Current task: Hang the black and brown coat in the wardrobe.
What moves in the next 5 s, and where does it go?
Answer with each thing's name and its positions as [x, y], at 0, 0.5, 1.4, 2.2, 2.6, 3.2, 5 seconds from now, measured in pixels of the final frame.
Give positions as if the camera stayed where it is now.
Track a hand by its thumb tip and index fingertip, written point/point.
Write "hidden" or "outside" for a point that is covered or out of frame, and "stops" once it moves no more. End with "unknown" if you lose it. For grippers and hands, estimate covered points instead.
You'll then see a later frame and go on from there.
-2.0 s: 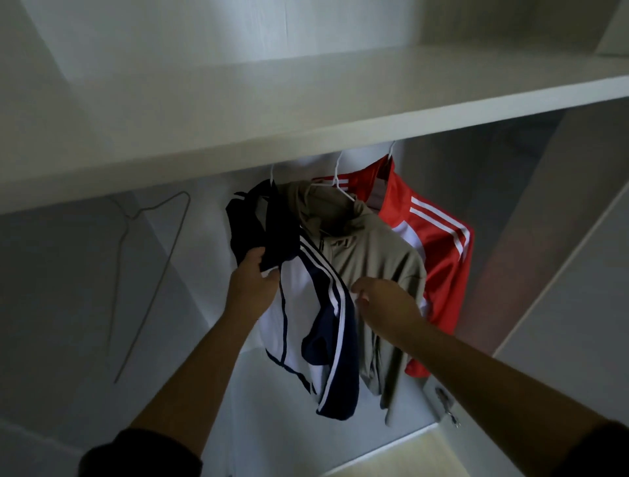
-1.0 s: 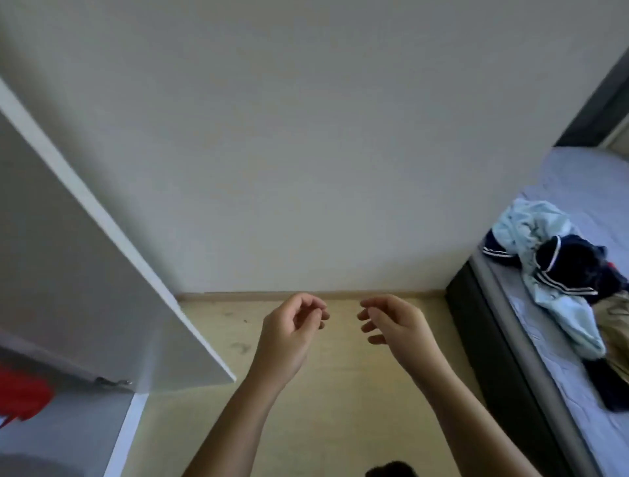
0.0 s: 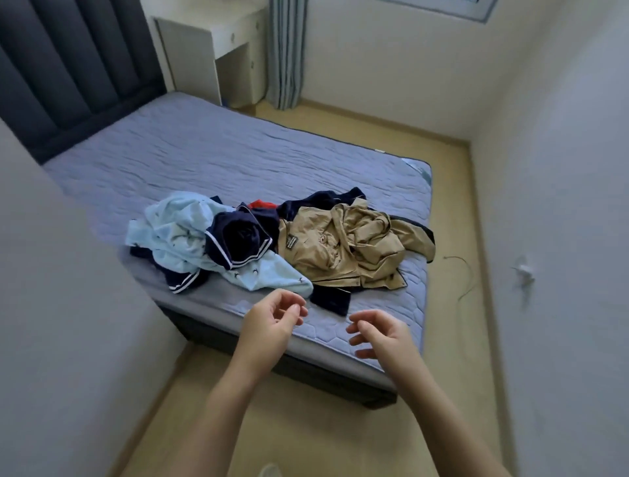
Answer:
black and brown coat: [346, 246] [346, 246] [350, 247] [350, 283] [359, 259] [386, 114] [323, 74]
left hand: [296, 307]/[306, 308] [335, 260]/[340, 259] [314, 280]/[311, 285] [346, 293]/[339, 290] [339, 226]/[342, 226] outside outside
right hand: [361, 321]/[349, 321] [383, 267]/[375, 264] [374, 303]/[379, 305] [380, 287]/[383, 283] [392, 264]/[390, 267] [441, 67]/[437, 40] outside

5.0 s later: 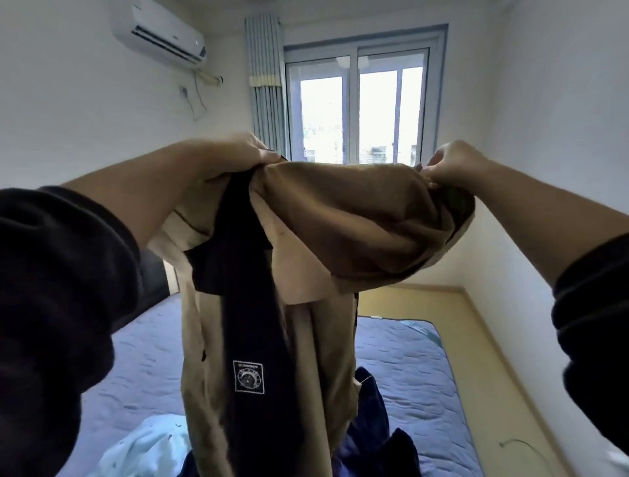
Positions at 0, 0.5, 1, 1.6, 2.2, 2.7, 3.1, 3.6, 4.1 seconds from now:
black and brown coat: [285, 305] [294, 334] [327, 328] [370, 286] [366, 262] [353, 255] [370, 249] [358, 316] [358, 252]
left hand: [285, 157]/[274, 173] [296, 150]/[307, 156] [327, 158]/[323, 161] [322, 243]/[317, 245] [253, 119]/[256, 125] [243, 111]/[244, 117] [272, 132]/[271, 129] [286, 200]/[306, 186] [303, 120]/[316, 110]
right hand: [420, 177]/[427, 176] [307, 169]/[306, 193] [334, 209]/[342, 210] [390, 118]/[384, 133] [476, 147]/[472, 155] [449, 90]/[462, 118] [445, 96]/[464, 113] [459, 201]/[454, 200] [461, 118]/[439, 114]

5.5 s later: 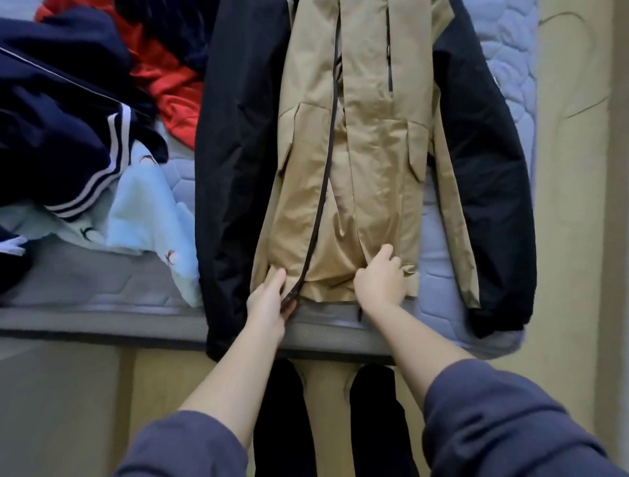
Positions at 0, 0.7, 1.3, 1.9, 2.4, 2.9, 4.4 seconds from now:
black and brown coat: [354, 148] [361, 168] [364, 165] [367, 173] [370, 174] [377, 176] [378, 174]
left hand: [286, 270]/[286, 275] [358, 288]/[352, 285] [360, 284]/[381, 296] [357, 281]/[349, 292] [368, 269]/[361, 280] [377, 265]/[370, 277] [387, 268]/[376, 286]
right hand: [369, 268]/[383, 255] [383, 295]/[380, 295] [385, 297]/[378, 296] [378, 300]/[378, 293] [396, 300]/[384, 286] [411, 299]/[401, 280] [417, 292]/[410, 276]

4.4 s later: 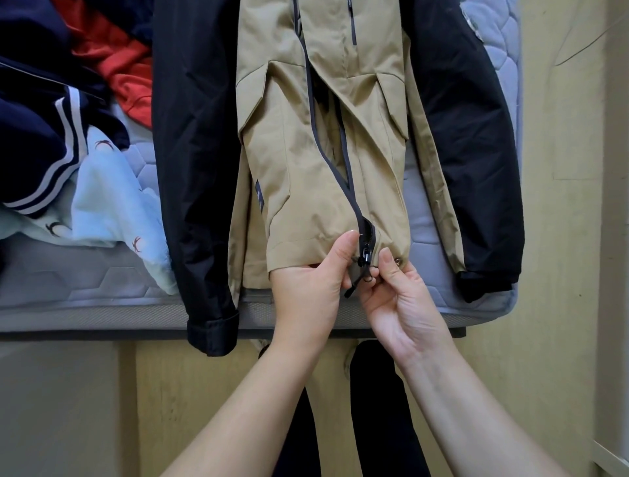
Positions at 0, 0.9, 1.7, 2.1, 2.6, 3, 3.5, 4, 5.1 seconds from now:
black and brown coat: [329, 128] [328, 127] [316, 95] [308, 95] [310, 46] [305, 54] [303, 42] [304, 41] [302, 56]
left hand: [350, 232]/[339, 252] [351, 246]/[338, 238] [332, 252]/[307, 227] [288, 267]/[284, 287] [313, 204]/[289, 203] [295, 225]/[286, 225] [316, 162]/[294, 166] [303, 136]/[292, 141] [300, 139]/[288, 144]
right hand: [381, 254]/[376, 239] [367, 258]/[368, 258] [346, 229]/[341, 231] [323, 146]/[310, 154] [321, 141]/[311, 148] [331, 42]/[317, 33] outside outside outside

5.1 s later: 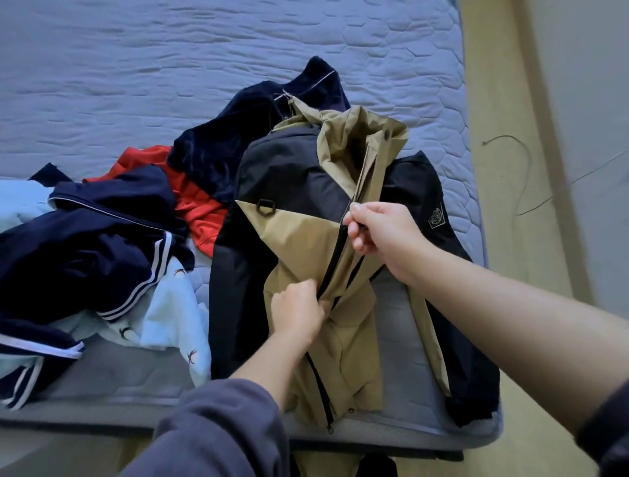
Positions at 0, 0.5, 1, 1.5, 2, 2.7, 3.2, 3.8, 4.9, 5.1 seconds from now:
black and brown coat: [334, 256] [325, 274] [329, 296] [381, 454] hidden hidden hidden hidden hidden hidden
left hand: [327, 292]/[317, 294] [325, 340]/[315, 341] [298, 142]/[274, 131] [277, 158]/[306, 153] unknown
right hand: [353, 207]/[347, 223] [353, 235]/[359, 236] [368, 239]/[365, 232] unknown

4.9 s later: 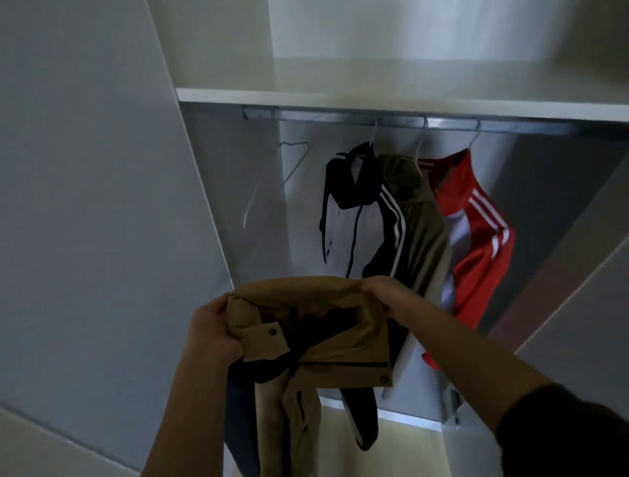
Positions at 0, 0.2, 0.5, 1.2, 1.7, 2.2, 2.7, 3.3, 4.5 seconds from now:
black and brown coat: [300, 359] [269, 309] [255, 277] [268, 276] [279, 326] [336, 451] outside outside outside
pale pink wire hanger: [273, 175] [273, 175] [273, 175] [292, 170] [357, 231] [495, 420] outside [502, 392] [545, 421]
left hand: [235, 295]/[260, 291] [220, 258]/[239, 253] [226, 241]/[233, 236] [237, 228]/[252, 228] [242, 261]/[260, 260] [340, 292]/[333, 305] [380, 302]/[374, 327] [385, 212]/[382, 264] [438, 289]/[435, 307]
right hand: [358, 291]/[356, 296] [303, 233]/[308, 231] [254, 192]/[257, 198] [288, 170]/[287, 173] [365, 241]/[351, 243] [501, 377]/[491, 372] unknown

